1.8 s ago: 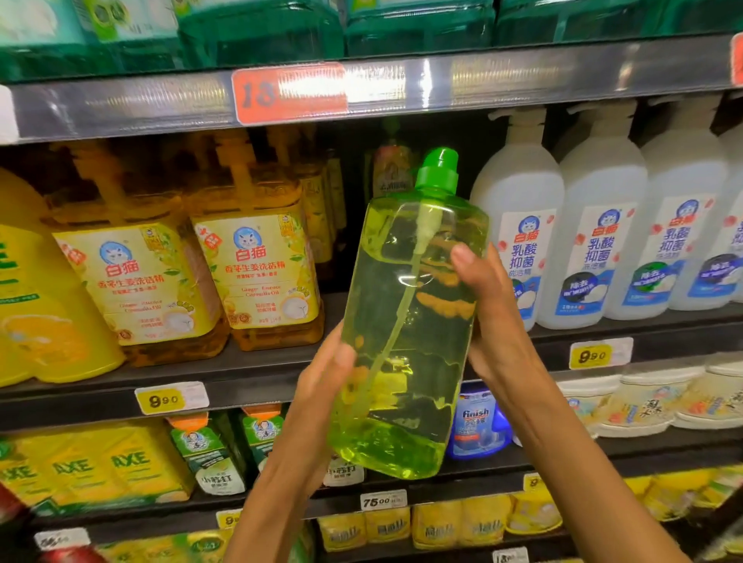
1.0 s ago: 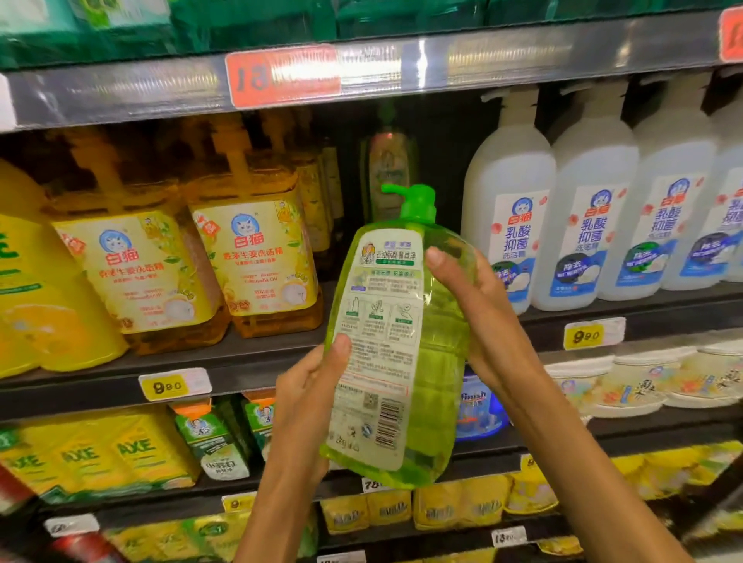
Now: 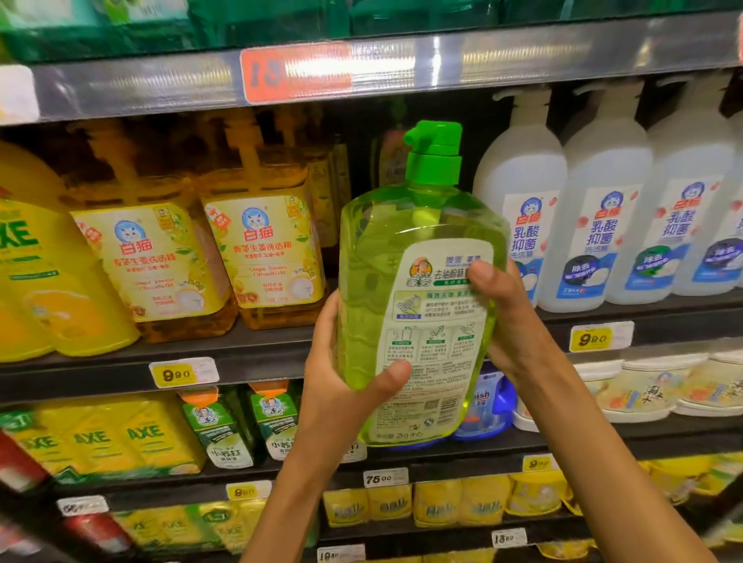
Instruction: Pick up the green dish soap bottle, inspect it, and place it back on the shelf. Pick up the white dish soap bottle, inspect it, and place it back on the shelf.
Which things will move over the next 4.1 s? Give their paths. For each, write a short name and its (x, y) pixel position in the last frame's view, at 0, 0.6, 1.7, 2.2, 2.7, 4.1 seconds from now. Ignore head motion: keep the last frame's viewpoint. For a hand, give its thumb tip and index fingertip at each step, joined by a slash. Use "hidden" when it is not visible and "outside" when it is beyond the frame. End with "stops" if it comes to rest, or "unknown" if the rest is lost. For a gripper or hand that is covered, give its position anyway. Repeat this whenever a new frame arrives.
green dish soap pump bottle: (420, 304) (410, 269) (392, 231) (397, 230) (397, 232) (388, 226)
left hand: (418, 368)/(360, 291) (402, 314)/(368, 269) (391, 269)/(350, 240) (380, 260)/(365, 244) (376, 259)/(342, 242) (455, 296)/(459, 254)
right hand: (461, 271)/(425, 236) (433, 228)/(422, 201) (431, 191)/(451, 165) (446, 181)/(424, 190) (423, 222)/(448, 203) (543, 198)/(562, 170)

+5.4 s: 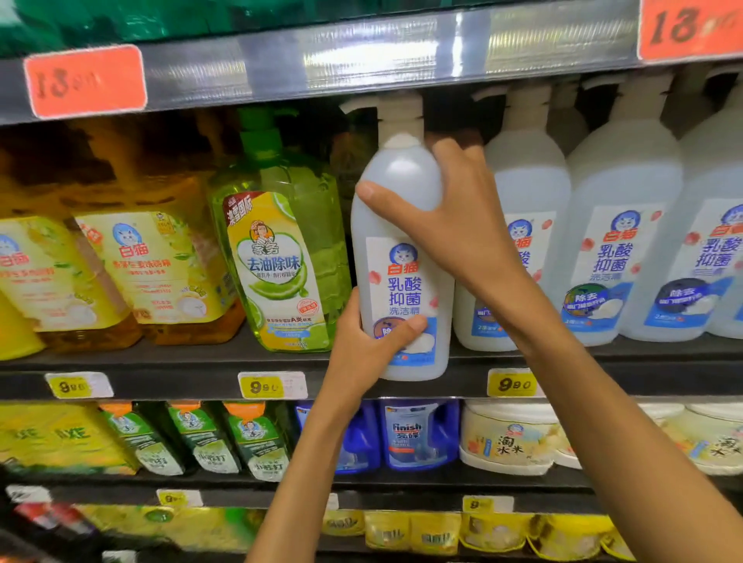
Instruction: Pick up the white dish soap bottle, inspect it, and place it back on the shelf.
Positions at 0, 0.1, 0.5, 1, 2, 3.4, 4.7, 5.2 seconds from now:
white dish soap pump bottle: (403, 250) (403, 260) (390, 323) (387, 361) (383, 356) (381, 348) (396, 315) (404, 328)
left hand: (424, 322)/(400, 296) (422, 335)/(402, 307) (369, 376)/(382, 350) (334, 397)/(376, 390) (311, 376)/(374, 364) (300, 360)/(373, 336) (419, 428)/(378, 342) (403, 433)/(371, 331)
right hand: (361, 187)/(415, 172) (359, 183)/(415, 171) (384, 172)/(379, 193) (384, 149)/(332, 188) (387, 144)/(375, 194) (393, 215)/(384, 235) (391, 206)/(403, 179) (398, 360)/(385, 230)

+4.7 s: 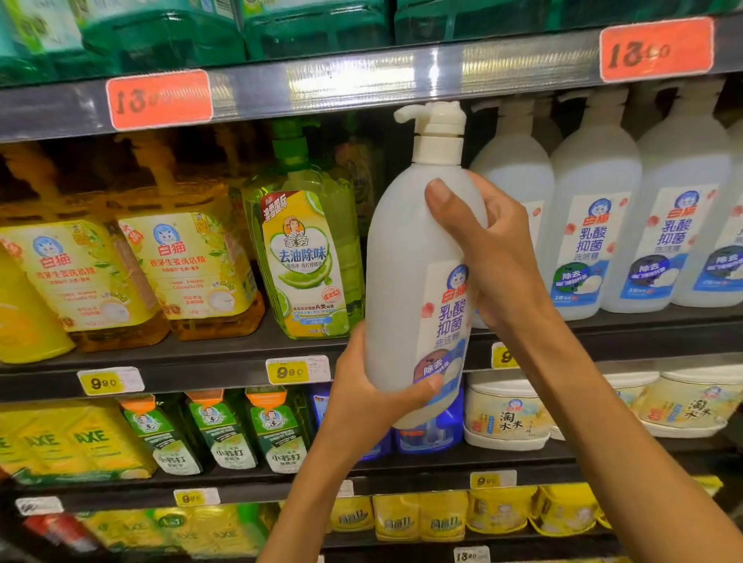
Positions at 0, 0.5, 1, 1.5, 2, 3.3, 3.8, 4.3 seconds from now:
white dish soap pump bottle: (424, 284) (435, 290) (429, 281) (422, 296) (411, 233) (412, 227) stops
white dish soap pump bottle: (519, 197) (519, 197) (519, 197) (519, 197) (519, 197) (519, 197) (560, 214) (720, 249)
left hand: (444, 382)/(401, 317) (431, 386)/(393, 309) (431, 394)/(404, 322) (428, 343)/(417, 326) (410, 285)/(401, 266) (416, 294)/(388, 259) (505, 304)/(463, 267) (501, 316)/(471, 285)
right hand: (425, 190)/(429, 171) (457, 284)/(426, 206) (466, 250)/(418, 197) (425, 197)/(406, 214) (427, 144)/(420, 170) (496, 169)/(516, 132) (490, 170)/(524, 164) (551, 243)/(573, 170)

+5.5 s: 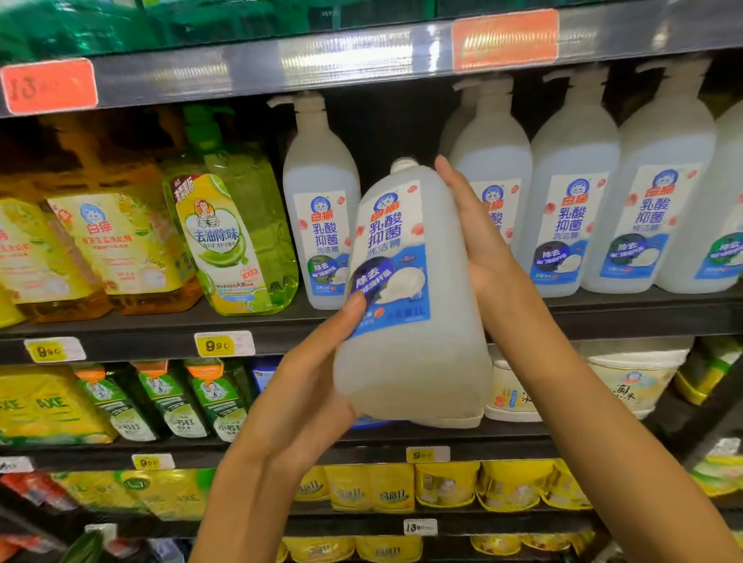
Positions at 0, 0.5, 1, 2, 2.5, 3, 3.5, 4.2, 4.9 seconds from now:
white dish soap pump bottle: (412, 284) (402, 324) (402, 272) (410, 259) (402, 266) (416, 272) (419, 301) (431, 282) (427, 296)
left hand: (372, 314)/(411, 295) (371, 317)/(415, 302) (410, 334)/(388, 287) (356, 301)/(394, 288) (376, 313)/(397, 300) (407, 315)/(402, 306) (428, 419)/(415, 353) (429, 377)/(387, 308) (413, 322)/(420, 324)
right hand: (429, 167)/(393, 194) (420, 209)/(399, 231) (427, 162)/(407, 163) (421, 199)/(402, 184) (431, 187)/(420, 178) (408, 216)/(415, 197) (467, 250)/(402, 222) (430, 306)/(435, 204) (422, 203)/(414, 218)

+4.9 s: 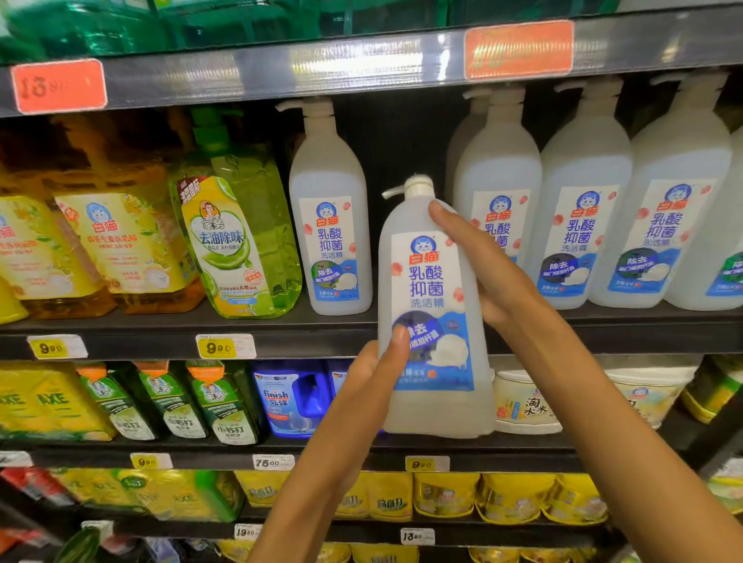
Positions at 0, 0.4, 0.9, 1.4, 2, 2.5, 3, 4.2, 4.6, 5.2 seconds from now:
white dish soap pump bottle: (432, 308) (409, 267) (401, 232) (413, 224) (401, 213) stops
white dish soap pump bottle: (497, 195) (497, 195) (497, 195) (497, 195) (497, 195) (497, 195) (503, 201) (656, 285) (522, 325) (564, 352)
left hand: (417, 334)/(424, 334) (410, 308)/(404, 297) (398, 284)/(387, 268) (418, 288)/(379, 257) (408, 307)/(373, 285) (421, 300)/(403, 271) (494, 280)/(446, 249) (508, 381)/(486, 346) (421, 337)/(462, 352) (462, 349)/(501, 347)
right hand: (429, 211)/(420, 226) (414, 175)/(424, 165) (401, 170)/(410, 137) (422, 184)/(442, 140) (409, 178)/(429, 159) (492, 170)/(503, 136) (485, 175)/(519, 155) (642, 189)/(542, 182) (536, 201)/(497, 193) (541, 213)/(514, 225)

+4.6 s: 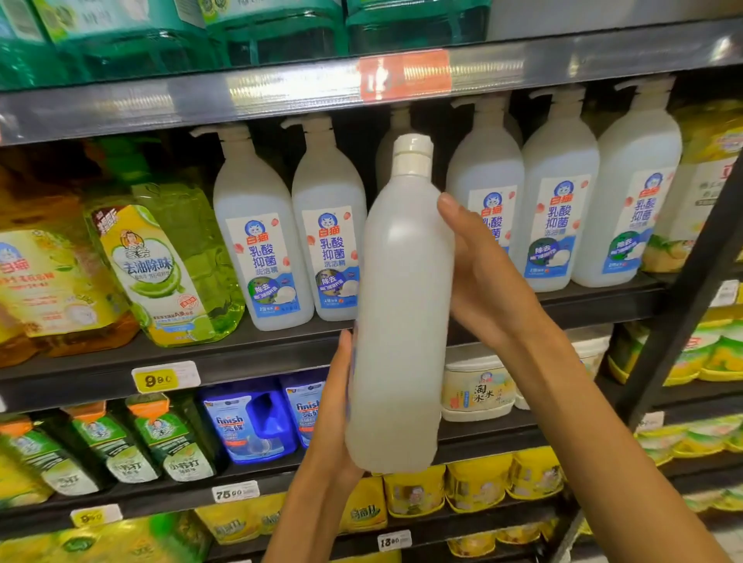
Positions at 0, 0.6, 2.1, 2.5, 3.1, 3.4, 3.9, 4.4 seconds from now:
white dish soap pump bottle: (402, 316) (431, 333) hidden (459, 288) (467, 289) (465, 278) (478, 260) (438, 229)
left hand: (356, 340)/(393, 349) (385, 346)/(425, 340) unknown
right hand: (429, 207)/(402, 201) (439, 216)/(422, 228) unknown

